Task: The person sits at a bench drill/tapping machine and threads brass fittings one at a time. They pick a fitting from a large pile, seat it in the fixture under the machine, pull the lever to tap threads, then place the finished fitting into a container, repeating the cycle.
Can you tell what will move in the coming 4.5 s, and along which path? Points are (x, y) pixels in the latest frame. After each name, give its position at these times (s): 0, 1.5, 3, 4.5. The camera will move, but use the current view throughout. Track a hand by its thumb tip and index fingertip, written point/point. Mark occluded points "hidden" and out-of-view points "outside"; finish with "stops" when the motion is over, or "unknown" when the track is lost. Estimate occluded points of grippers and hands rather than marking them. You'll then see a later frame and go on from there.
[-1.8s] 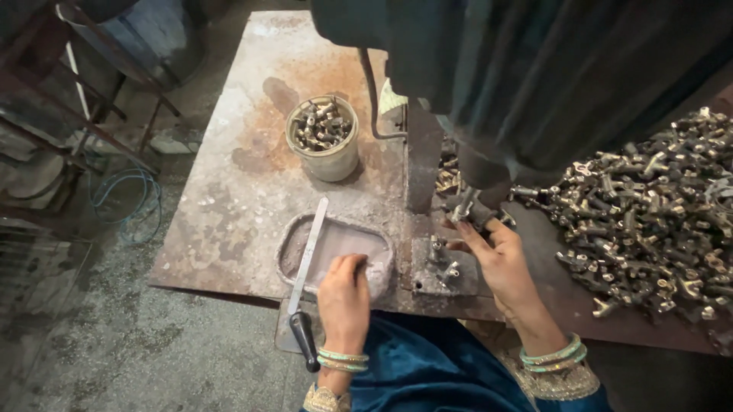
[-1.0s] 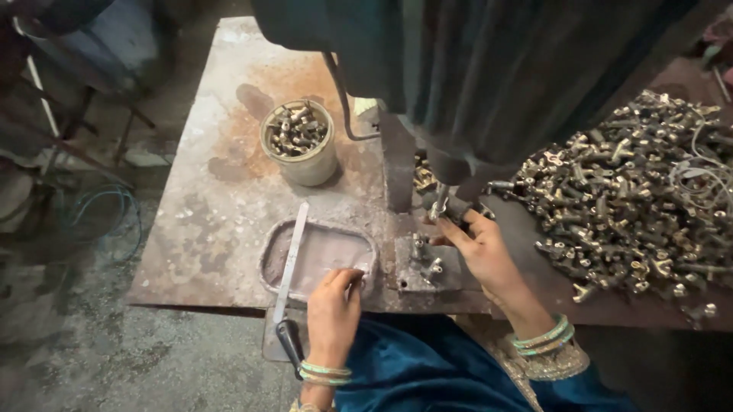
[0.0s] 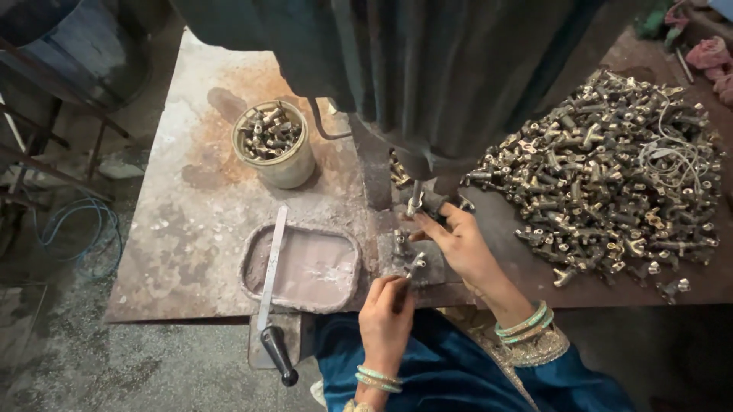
dark forked brass fitting: (426, 203) (418, 219) (422, 245) (428, 189)
small metal fitting: (416, 264) (416, 264) (396, 282) (406, 306)
left hand: (409, 293)/(405, 281) (392, 293)/(379, 273) (387, 279)/(392, 269) (425, 310)/(417, 292)
right hand: (419, 216)/(407, 207) (412, 229)/(405, 228) (424, 260)/(439, 258) (419, 204)/(406, 196)

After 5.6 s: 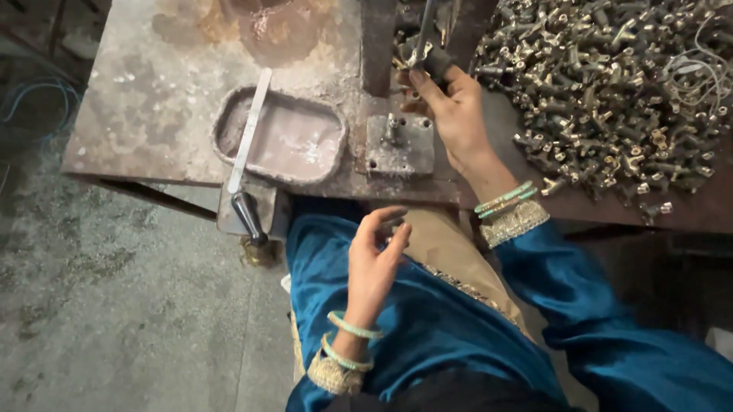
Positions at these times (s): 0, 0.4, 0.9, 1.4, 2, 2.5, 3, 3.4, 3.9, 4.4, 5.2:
dark forked brass fitting: (431, 58) (428, 63) (424, 53) (421, 72) (427, 69) (434, 73) (428, 77) (423, 79) (426, 76) (426, 66) (431, 69)
small metal fitting: (387, 230) (423, 231) (415, 232) (402, 190) (371, 165) (318, 89) (372, 149) (395, 143) (427, 136) (428, 143) (428, 143)
left hand: (409, 227)/(403, 210) (441, 228)/(435, 212) (431, 233)/(421, 214) (408, 198)/(399, 178) (378, 172)/(370, 156) (330, 99)/(320, 79) (389, 151)/(379, 136) (438, 172)/(434, 148) (424, 155)/(413, 114) (408, 131)/(413, 115) (410, 135)/(411, 122)
right hand: (418, 76)/(410, 67) (414, 79)/(405, 69) (417, 69)/(405, 52) (405, 91)/(395, 89) (414, 86)/(404, 85) (420, 90)/(406, 84) (419, 97)/(408, 83) (416, 97)/(403, 89) (417, 98)/(407, 94) (419, 83)/(407, 74) (424, 82)/(412, 78)

